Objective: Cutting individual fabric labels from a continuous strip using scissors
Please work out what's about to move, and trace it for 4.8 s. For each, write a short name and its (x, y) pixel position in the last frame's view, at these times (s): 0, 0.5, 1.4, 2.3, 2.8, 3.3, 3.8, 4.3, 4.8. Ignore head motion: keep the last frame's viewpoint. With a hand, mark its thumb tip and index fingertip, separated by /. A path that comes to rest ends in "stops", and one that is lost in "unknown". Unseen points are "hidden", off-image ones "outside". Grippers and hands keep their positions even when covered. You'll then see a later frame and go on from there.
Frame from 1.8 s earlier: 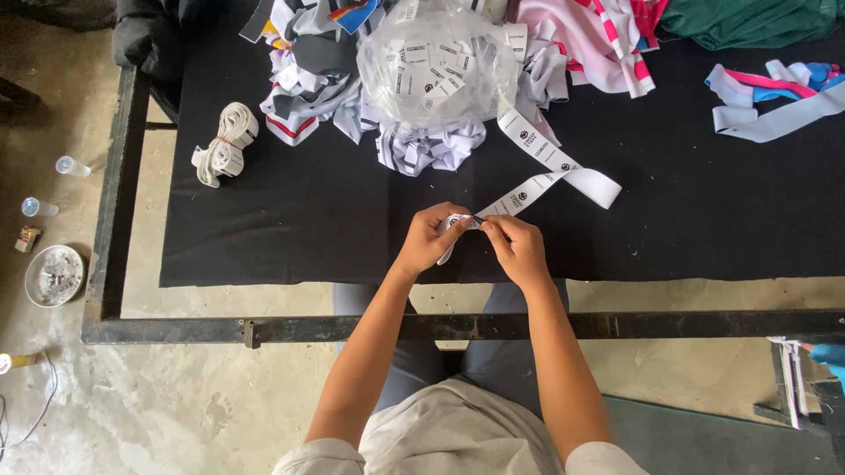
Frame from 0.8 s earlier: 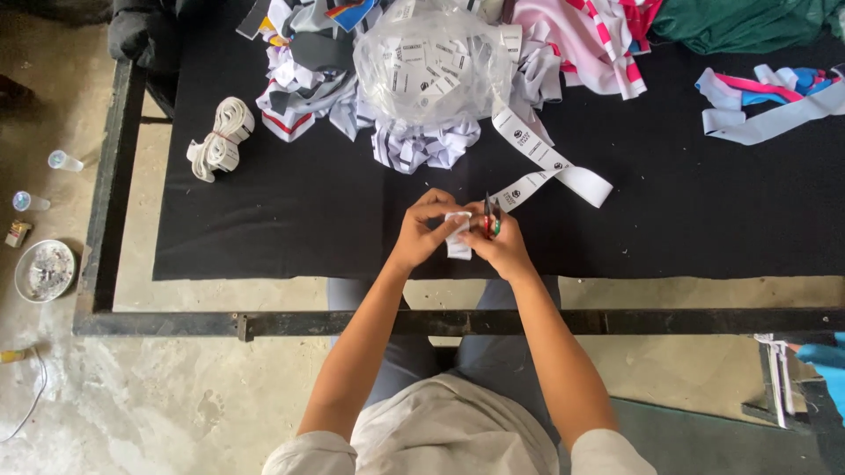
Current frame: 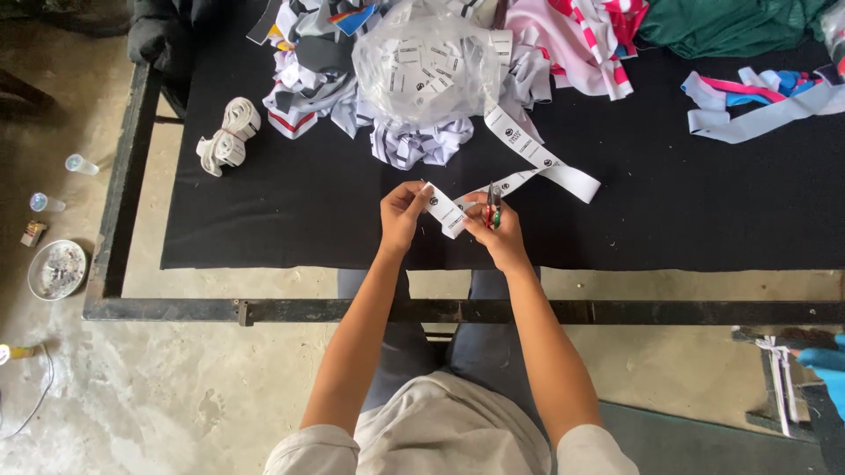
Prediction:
long white printed label strip: (549, 166) (547, 170) (546, 167) (545, 176) (543, 189) (545, 214) (548, 214) (524, 158) (553, 134)
small thread snip scissors: (491, 210) (525, 210) (442, 235) (492, 222) (562, 208) (481, 228) (464, 236) (559, 169) (647, 125)
left hand: (432, 190)/(432, 191) (403, 177)/(405, 179) (435, 189)/(431, 182) (420, 203)/(414, 176) (379, 195)/(369, 179) (399, 181)/(386, 171) (437, 197)/(429, 187) (437, 199)/(433, 192) (411, 179)/(410, 178)
right hand: (460, 222)/(465, 202) (489, 207)/(498, 191) (434, 236)/(431, 198) (467, 212)/(487, 172) (532, 199)/(557, 171) (464, 219)/(473, 189) (443, 230)/(451, 186) (521, 162)/(523, 156) (617, 128)/(637, 98)

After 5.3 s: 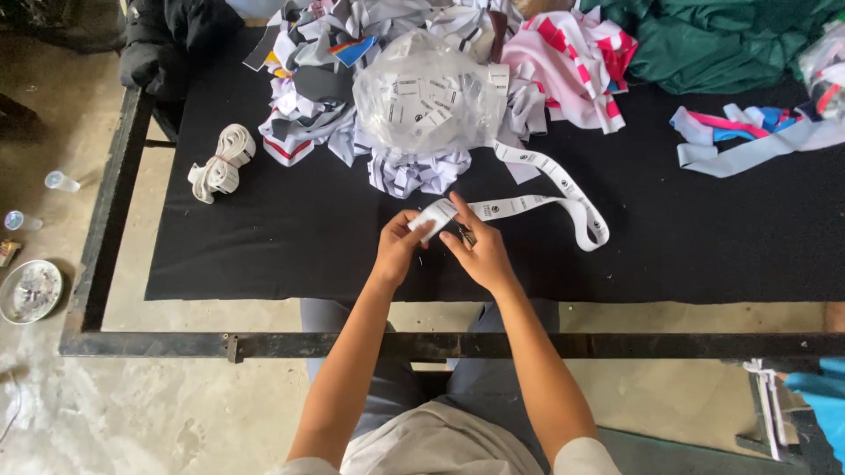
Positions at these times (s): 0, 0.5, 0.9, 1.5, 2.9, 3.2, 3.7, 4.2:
long white printed label strip: (576, 211) (570, 214) (568, 219) (554, 220) (533, 202) stops
small thread snip scissors: (467, 236) (480, 239) (473, 243) (487, 235) (479, 228) stops
left hand: (434, 222)/(427, 220) (452, 241)/(447, 237) (451, 239)/(446, 236) (450, 248)/(444, 210) (443, 234)/(442, 212) (447, 238)/(449, 219) (440, 232)/(440, 212) (446, 236)/(443, 212)
right hand: (444, 235)/(452, 194) (458, 237)/(457, 216) (453, 244)/(451, 222) (465, 236)/(465, 212) (475, 226)/(477, 224) (473, 228)/(475, 228) (475, 226)/(480, 228) (475, 229)/(485, 233)

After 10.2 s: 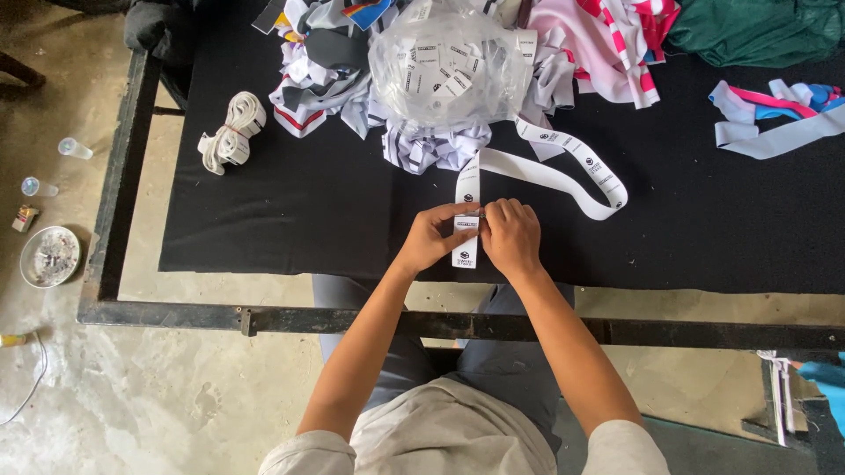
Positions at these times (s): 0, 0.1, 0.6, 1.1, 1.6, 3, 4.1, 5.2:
long white printed label strip: (570, 186) (571, 186) (571, 186) (566, 185) (562, 186) (575, 180) (572, 193) (592, 213)
small thread snip scissors: (479, 212) (479, 212) (480, 213) (482, 211) (502, 216) (517, 163) (520, 216) (501, 235)
cut white printed label: hidden hidden hidden (465, 239) (469, 238) (458, 92) stops
white printed template label: hidden hidden hidden hidden hidden (460, 205) (442, 299) (479, 222)
left hand: (474, 234)/(477, 206) (475, 234)/(477, 206) (475, 234)/(477, 206) (475, 235)/(475, 199) (476, 235)/(466, 192) (464, 210)/(470, 197) (476, 221)/(478, 199) (476, 228)/(474, 222)
right hand: (484, 217)/(489, 219) (484, 217)/(489, 219) (484, 218)/(488, 218) (487, 209)/(495, 217) (481, 223)/(479, 212) (492, 154)/(501, 153) (499, 224)/(500, 206) (485, 227)/(491, 212)

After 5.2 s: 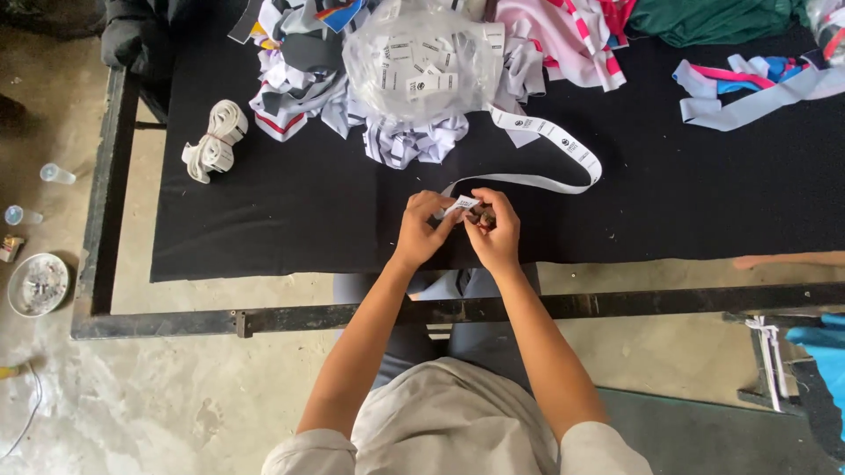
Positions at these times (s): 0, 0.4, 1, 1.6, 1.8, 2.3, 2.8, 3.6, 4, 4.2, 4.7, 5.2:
small thread snip scissors: (483, 218) (496, 216) (487, 223) (484, 172) (489, 182) (482, 186) (467, 199) stops
white printed template label: (461, 206) (462, 214) (452, 219) (438, 203) (438, 201) (436, 203) (439, 208) stops
left hand: (459, 214)/(457, 207) (468, 215)/(466, 213) (463, 209)/(469, 207) (441, 189)/(451, 189) (441, 191)/(450, 186) (444, 197)/(450, 192) (449, 199)/(455, 195) (451, 196)/(455, 197) (450, 196)/(455, 202) stops
right hand: (468, 212)/(472, 196) (475, 213)/(476, 207) (466, 220)/(466, 218) (487, 183)/(480, 172) (492, 188)/(484, 179) (486, 193)/(480, 189) (474, 199)/(472, 199) stops

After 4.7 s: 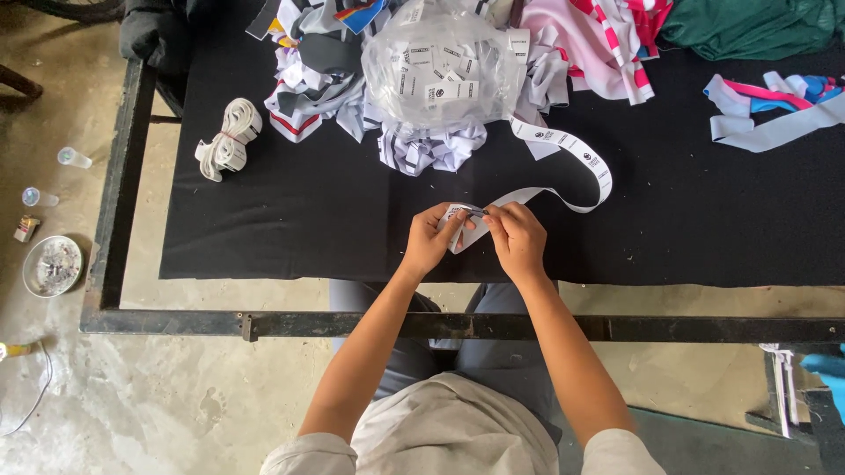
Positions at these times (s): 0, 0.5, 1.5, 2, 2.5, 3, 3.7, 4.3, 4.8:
left hand: (465, 211)/(471, 218) (465, 212)/(472, 219) (467, 212)/(472, 220) (466, 212)/(472, 221) (468, 210)/(474, 221) (467, 210)/(476, 226) (469, 218)/(473, 236) stops

